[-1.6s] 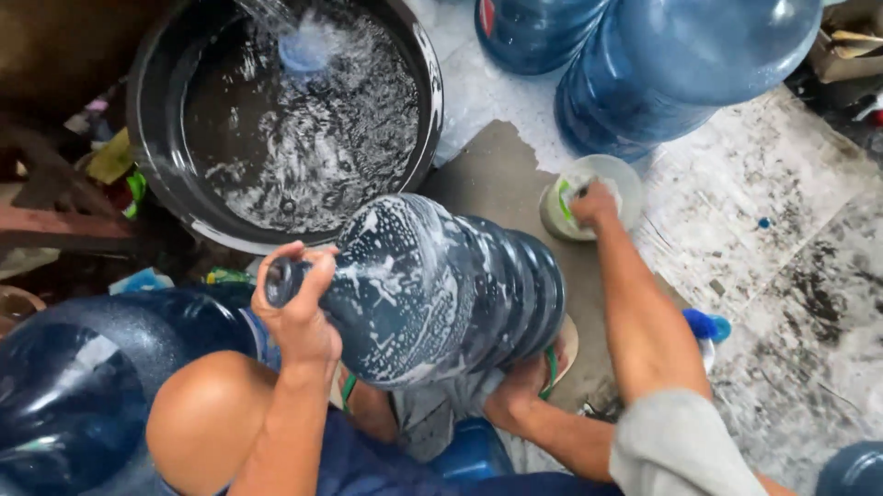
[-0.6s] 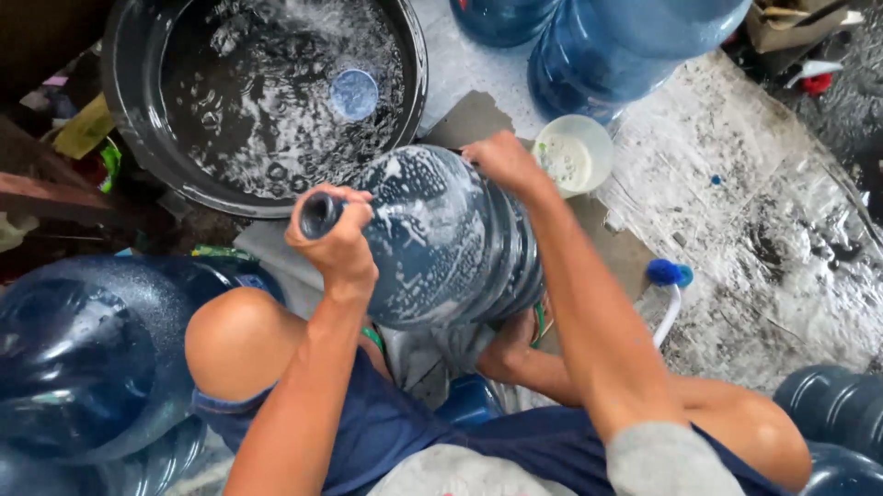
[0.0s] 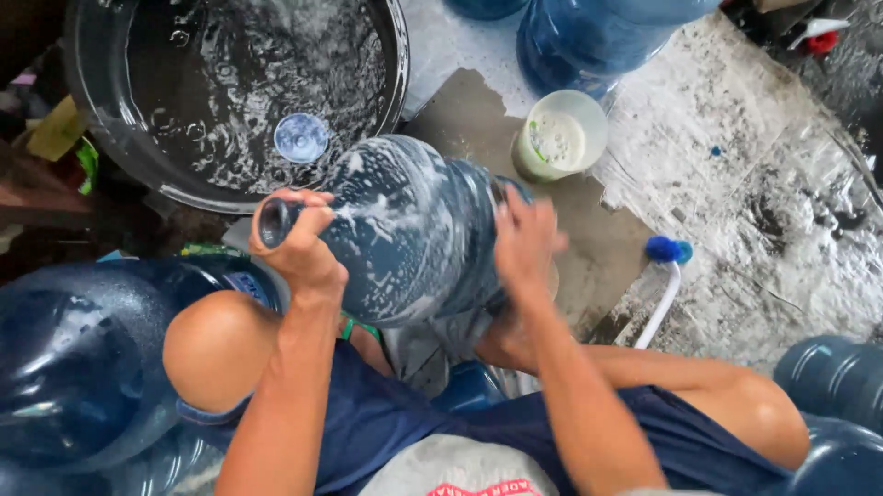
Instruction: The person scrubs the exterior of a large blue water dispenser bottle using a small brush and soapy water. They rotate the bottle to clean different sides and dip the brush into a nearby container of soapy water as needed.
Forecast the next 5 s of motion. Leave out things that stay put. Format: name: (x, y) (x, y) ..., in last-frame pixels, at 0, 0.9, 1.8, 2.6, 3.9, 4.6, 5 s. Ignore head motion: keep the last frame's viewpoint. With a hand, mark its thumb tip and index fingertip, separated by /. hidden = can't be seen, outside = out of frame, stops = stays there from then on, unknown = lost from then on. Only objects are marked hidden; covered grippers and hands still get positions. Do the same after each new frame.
soapy large blue water bottle: (411, 231) (418, 234) (425, 245) (429, 262) (423, 219) (402, 221) (421, 241)
small dark scrub brush with white bristles: (498, 197) (516, 215) (509, 272) (499, 202) (446, 325) (466, 314) (495, 235)
left hand: (334, 210)/(303, 206) (387, 233)/(350, 208) (363, 221)/(332, 216) (393, 243)/(361, 234) (357, 205)/(317, 206) (319, 203)/(290, 213) (364, 226)/(329, 226)
right hand: (502, 207)/(509, 192) (516, 234)/(528, 207) (506, 286)/(525, 261) (507, 206)/(509, 191) (494, 274)/(516, 242) (461, 342)/(468, 343) (499, 254)/(512, 210)

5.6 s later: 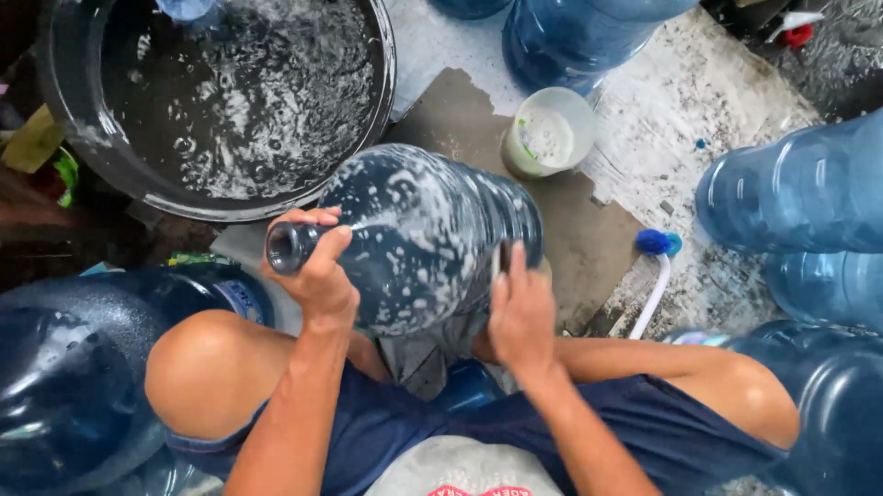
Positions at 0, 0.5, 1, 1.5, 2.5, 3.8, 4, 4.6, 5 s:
soapy large blue water bottle: (418, 238) (412, 230) (433, 224) (421, 233) (429, 250) (426, 235) (423, 237) (428, 249) (424, 262)
small dark scrub brush with white bristles: (502, 262) (492, 259) (522, 164) (496, 174) (479, 299) (499, 210) (484, 295) (489, 278) (501, 247)
left hand: (353, 225)/(316, 227) (326, 222)/(294, 224) (379, 233)/(348, 217) (372, 212)/(337, 211) (343, 204)/(323, 207) (373, 221)/(339, 212) (351, 209)/(323, 208) (361, 220)/(326, 217) (368, 236)/(331, 227)
right hand: (502, 279)/(517, 246) (489, 283)/(506, 247) (528, 174)/(522, 152) (496, 190)/(511, 161) (473, 325)/(502, 282) (494, 235)/(507, 202) (481, 314)/(505, 275) (491, 303)/(506, 263) (506, 266)/(512, 234)

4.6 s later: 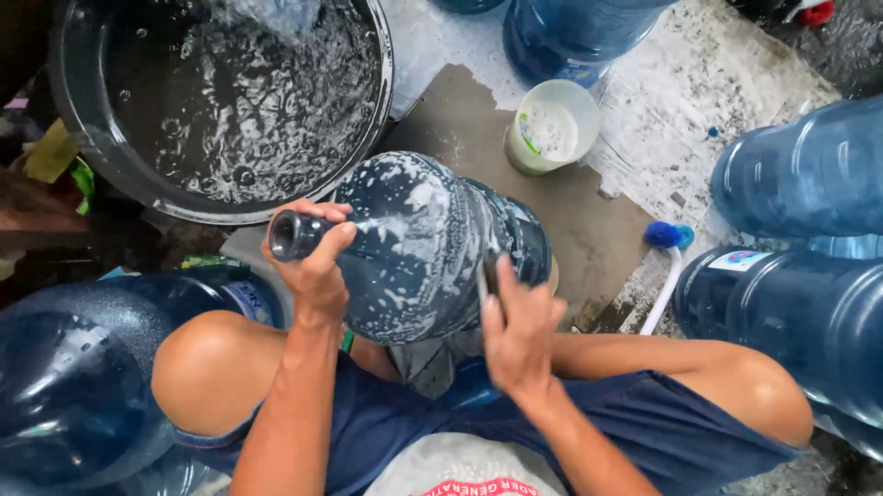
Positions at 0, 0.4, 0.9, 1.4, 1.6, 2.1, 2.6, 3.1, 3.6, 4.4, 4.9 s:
soapy large blue water bottle: (425, 248) (421, 260) (422, 261) (427, 255) (433, 261) (424, 252) (392, 248) (394, 251) (404, 225) (460, 248) (456, 216)
small dark scrub brush with white bristles: (488, 276) (501, 244) (512, 242) (525, 265) (513, 209) (460, 266) (467, 293) (444, 285) (464, 308) (612, 131) (531, 133)
left hand: (357, 221)/(323, 218) (364, 236)/(328, 227) (378, 243)/(338, 226) (395, 257)/(363, 241) (415, 262)/(386, 246) (420, 253)/(400, 241) (392, 243)/(374, 236) (393, 242)/(375, 239) (348, 210)/(317, 206) (476, 281)/(459, 267) (425, 296)/(413, 286)
right hand: (490, 301)/(504, 260) (506, 263)/(512, 230) (516, 256)/(524, 229) (526, 276)/(537, 242) (523, 224)/(521, 194) (459, 287)/(475, 238) (467, 323)/(475, 276) (450, 307)/(448, 271) (468, 325)/(478, 290) (606, 147)/(623, 123) (536, 148)/(550, 118)

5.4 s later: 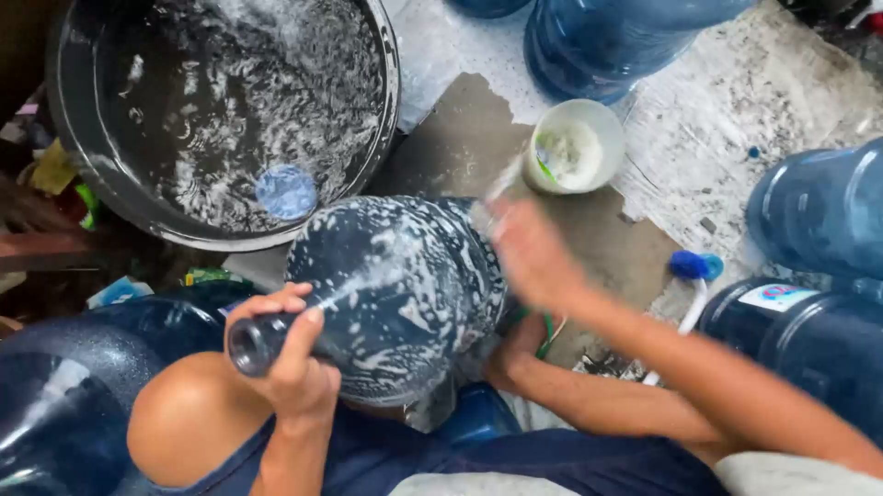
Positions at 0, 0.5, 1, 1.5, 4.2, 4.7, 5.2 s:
soapy large blue water bottle: (393, 296) (398, 307) (393, 317) (380, 305) (416, 317) (420, 315) (411, 311)
small dark scrub brush with white bristles: (487, 216) (460, 206) (472, 217) (514, 312) (521, 241) (521, 289) (606, 272)
right hand: (503, 234)/(486, 204) (463, 209)/(455, 196) (478, 221)/(473, 206) (517, 308)/(530, 291) (533, 255)/(537, 224) (523, 321)/(533, 287) (615, 293)/(611, 272)

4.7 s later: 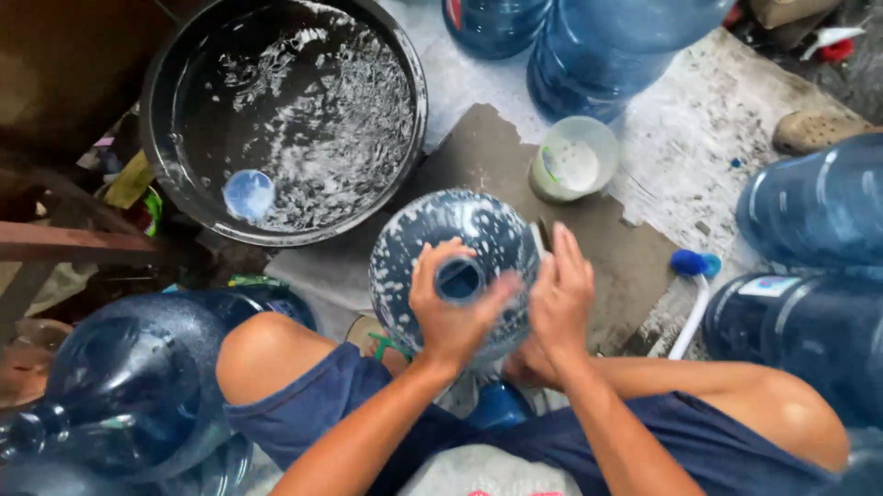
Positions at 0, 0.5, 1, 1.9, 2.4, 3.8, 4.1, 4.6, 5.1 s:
soapy large blue water bottle: (455, 273) (447, 270) (566, 247) (521, 183) (506, 149) (531, 179) (532, 184) stops
small dark scrub brush with white bristles: (542, 238) (612, 243) (580, 230) (484, 189) (583, 206) (627, 160) (637, 152) (504, 225) (578, 140)
left hand: (515, 282)/(470, 257) (327, 259)/(295, 253) (382, 262)/(376, 245) (424, 194)/(397, 162) (450, 164)/(468, 134) (474, 204)/(495, 177) (479, 210)/(496, 175) (472, 239)/(473, 179) (488, 237)/(480, 173)
right hand: (545, 265)/(551, 236) (621, 261)/(616, 244) (735, 201)/(725, 175) (501, 207)/(477, 163) (603, 216)/(596, 231) (627, 195)/(594, 161) (632, 184)/(604, 154) (525, 237)/(499, 199) (585, 170)/(562, 140)

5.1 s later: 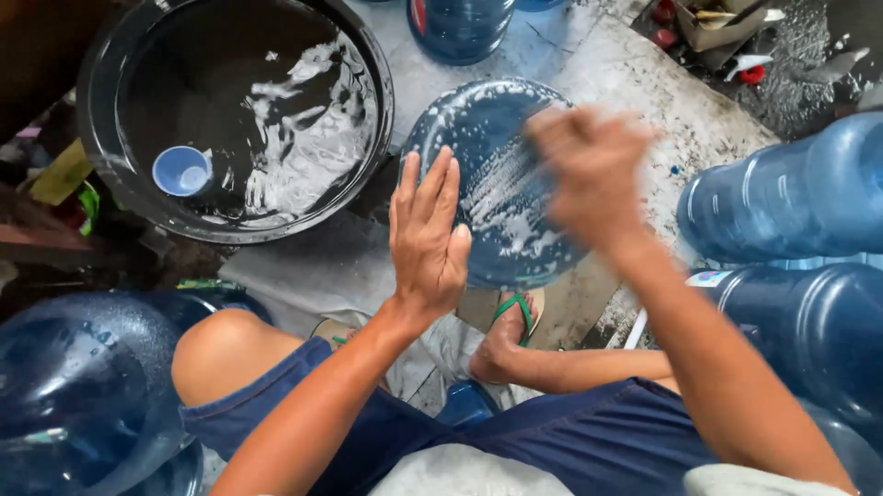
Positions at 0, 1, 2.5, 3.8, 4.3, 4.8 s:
soapy large blue water bottle: (499, 182) (512, 174) (494, 172) (500, 179) (481, 194) (479, 207)
small dark scrub brush with white bristles: (545, 135) (460, 150) (548, 264) (496, 285) (582, 238) (526, 242)
left hand: (461, 225)/(453, 162) (445, 210)/(408, 128) (472, 186)/(487, 141) (512, 180)/(453, 65) (493, 205)/(444, 87) (506, 199)/(494, 93)
right hand: (552, 164)/(530, 135) (507, 165)/(465, 138) (552, 271)/(559, 246) (507, 292)/(507, 277) (561, 257)/(568, 236) (545, 275)/(534, 241)

